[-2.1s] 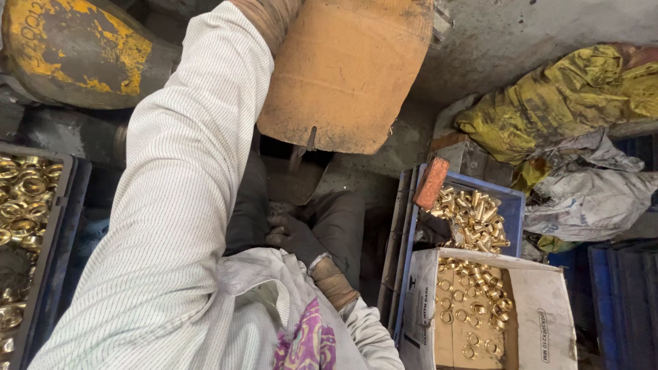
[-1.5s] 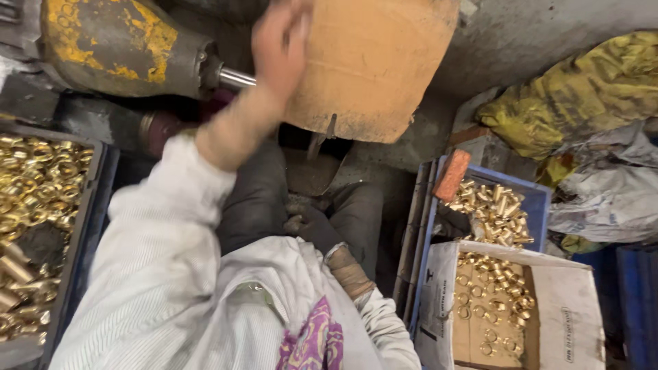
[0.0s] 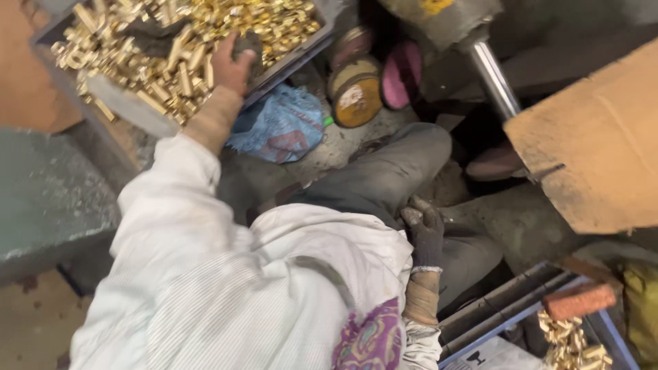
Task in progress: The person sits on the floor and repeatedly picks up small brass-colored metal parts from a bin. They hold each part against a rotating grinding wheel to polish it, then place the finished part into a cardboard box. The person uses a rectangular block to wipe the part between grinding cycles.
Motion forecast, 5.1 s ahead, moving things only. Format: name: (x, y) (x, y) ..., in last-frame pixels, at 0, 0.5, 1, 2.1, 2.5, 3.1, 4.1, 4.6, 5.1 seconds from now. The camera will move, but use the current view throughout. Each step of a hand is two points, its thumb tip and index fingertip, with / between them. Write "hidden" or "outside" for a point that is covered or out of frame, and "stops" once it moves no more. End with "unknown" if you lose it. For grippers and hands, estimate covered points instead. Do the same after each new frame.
orange polishing compound bar: (579, 300) (579, 300) (579, 300) (457, 232) (429, 195) (428, 185) (569, 267) (565, 279) (565, 279)
wadded dark gray rag: (248, 49) hidden hidden (408, 205) (400, 180) (404, 174) (406, 160) (414, 155) (410, 161)
left hand: (254, 54)/(247, 34) (377, 147)/(398, 131) (407, 155)/(409, 148) (425, 199)/(431, 199) (416, 174)/(415, 179) (421, 169)/(425, 170) (412, 147)/(426, 150) (419, 134)/(433, 142) (417, 146)/(425, 156)
right hand: (408, 213)/(412, 199) (440, 226)/(458, 209) (531, 293)/(560, 290) (498, 225)/(497, 209) (438, 179)/(437, 167) (433, 177)/(439, 166) (579, 256)/(604, 273) (582, 355)/(606, 357) (470, 367)/(469, 360)

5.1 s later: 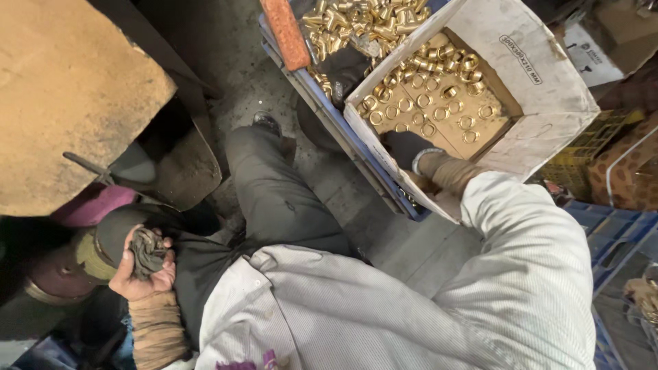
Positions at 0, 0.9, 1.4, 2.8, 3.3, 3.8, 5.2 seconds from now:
wadded dark gray rag: (148, 252) (148, 252) (157, 256) (180, 271) (166, 269) (150, 267) (156, 196)
steel mandrel rod: hidden (431, 107) (387, 124) (195, 257) (224, 256) (228, 229) (174, 185)
brass ring: hidden hidden hidden (188, 252) (218, 255) (221, 224) (166, 190)
left hand: (123, 255)/(141, 233) (127, 254)/(139, 239) (135, 254)/(146, 243) (200, 265)/(187, 242) (225, 263)/(212, 241) (125, 262)/(145, 235) (148, 193)/(156, 189)
right hand: (383, 149)/(380, 141) (427, 128)/(417, 96) (396, 138)/(389, 118) (195, 274)/(171, 252) (234, 267)/(204, 259) (229, 250)/(210, 223) (185, 188)/(176, 177)

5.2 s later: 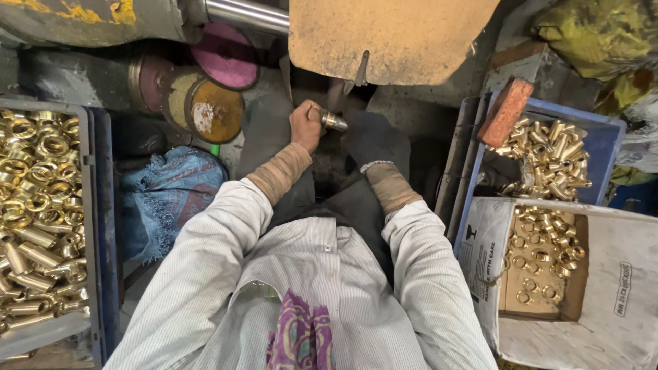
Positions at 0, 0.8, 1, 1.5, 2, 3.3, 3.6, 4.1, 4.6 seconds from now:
left hand: (313, 108)/(318, 111) (309, 110)/(312, 97) stops

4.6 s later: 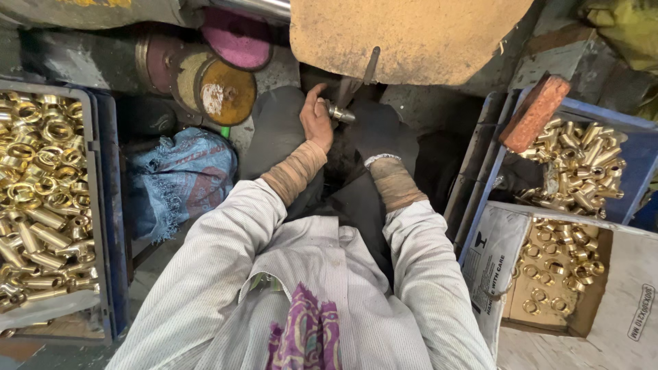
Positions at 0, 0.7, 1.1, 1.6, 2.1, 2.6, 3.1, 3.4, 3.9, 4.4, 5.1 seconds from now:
wadded dark gray rag: (321, 104) (282, 129) (250, 161) (226, 183) (220, 196) (204, 196) (301, 189) (323, 186) (329, 181) (325, 180) (324, 175)
steel mandrel rod: (345, 116) (328, 195) (292, 198) (249, 185) (85, 130) (193, 185) (619, 228) (576, 243) (543, 234) (566, 231) (563, 249)
brass ring: (337, 113) (325, 171) (286, 169) (233, 157) (58, 119) hidden hidden hidden hidden hidden hidden
left hand: (319, 102)/(323, 86) (266, 105)/(284, 104) (237, 136)/(256, 140) (214, 166)/(229, 166) (205, 185)/(216, 183) (190, 182)/(201, 181) (302, 179)/(308, 175) (327, 173)/(331, 173) (333, 167)/(336, 168) stops
right hand: (352, 119)/(355, 116) (311, 218)/(300, 193) (291, 230)/(267, 206) (240, 211)/(229, 184) (93, 158)/(88, 135) (212, 218)/(180, 172) (579, 227)/(599, 216) (557, 247)/(572, 246) (535, 245)/(570, 232) (549, 231)/(575, 227) (536, 244)/(558, 242)

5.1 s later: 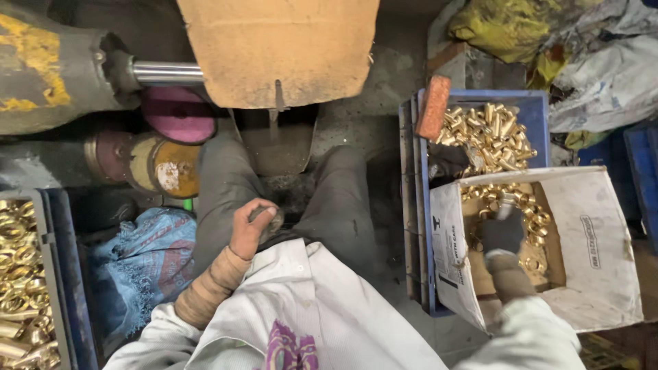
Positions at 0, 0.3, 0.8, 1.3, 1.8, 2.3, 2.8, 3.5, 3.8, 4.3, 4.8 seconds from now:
orange polishing compound bar: (433, 107) (433, 107) (433, 107) (433, 107) (436, 84) (346, 172) (291, 177) (320, 168) (425, 96) (421, 105) (421, 105)
wadded dark gray rag: (269, 220) (266, 216) (260, 209) (273, 209) (283, 229) (282, 234) (277, 238) (275, 236) (277, 232) (284, 227) (266, 204)
steel mandrel rod: (505, 210) (394, 225) (288, 198) (302, 213) (309, 226) (310, 231) (300, 233) (300, 232) (305, 230) (308, 227) (323, 209)
brass ring: (509, 198) (382, 227) (272, 198) (298, 209) (298, 215) (300, 224) (294, 228) (292, 228) (295, 223) (303, 222) (323, 201)
left hand: (272, 211)/(275, 211) (322, 240)/(329, 208) (271, 211)/(276, 180) (287, 217)/(296, 193) (285, 217)/(303, 204) (286, 229)/(306, 215) (280, 236)/(302, 217) (277, 236)/(299, 217) (283, 230)/(304, 213) (294, 229)/(310, 203) (257, 193)/(276, 171)
right hand: (482, 214)/(499, 205) (451, 221)/(435, 205) (295, 214)/(284, 179) (287, 232)/(286, 198) (414, 91)/(455, 74) (321, 154)/(318, 141) (274, 159)/(266, 152) (322, 136)/(310, 127) (411, 90)/(440, 79) (331, 220)/(327, 198) (313, 227)/(309, 205)

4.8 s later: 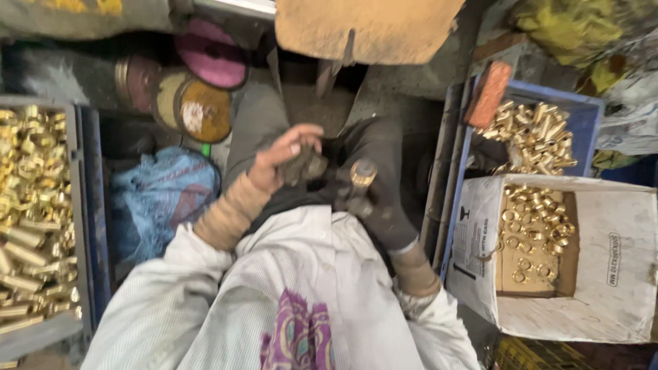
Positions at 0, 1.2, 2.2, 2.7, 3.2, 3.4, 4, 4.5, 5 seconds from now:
wadded dark gray rag: (303, 164) (296, 107) (296, 110) (295, 111) (299, 115) (299, 117) hidden hidden hidden
steel mandrel rod: (361, 183) (322, 117) (323, 119) (321, 119) (324, 122) (324, 124) (327, 126) stops
brass ring: (363, 175) (315, 115) (315, 117) (314, 116) (316, 120) (317, 122) (320, 125) (317, 128) (318, 130)
left hand: (297, 152)/(320, 132) (302, 99)/(299, 107) (300, 102)/(300, 110) (300, 104)/(301, 110) (303, 107)/(303, 113) (303, 108)/(303, 113) (306, 103)/(305, 109) (304, 106)/(305, 114) (305, 110)/(305, 117)
right hand: (347, 199)/(347, 176) (332, 123)/(335, 118) (331, 120)/(332, 116) (331, 119)/(331, 116) (332, 121)/(333, 118) (332, 124)/(334, 121) (334, 130)/(336, 128) (332, 135)/(336, 132) (332, 138)/(335, 134)

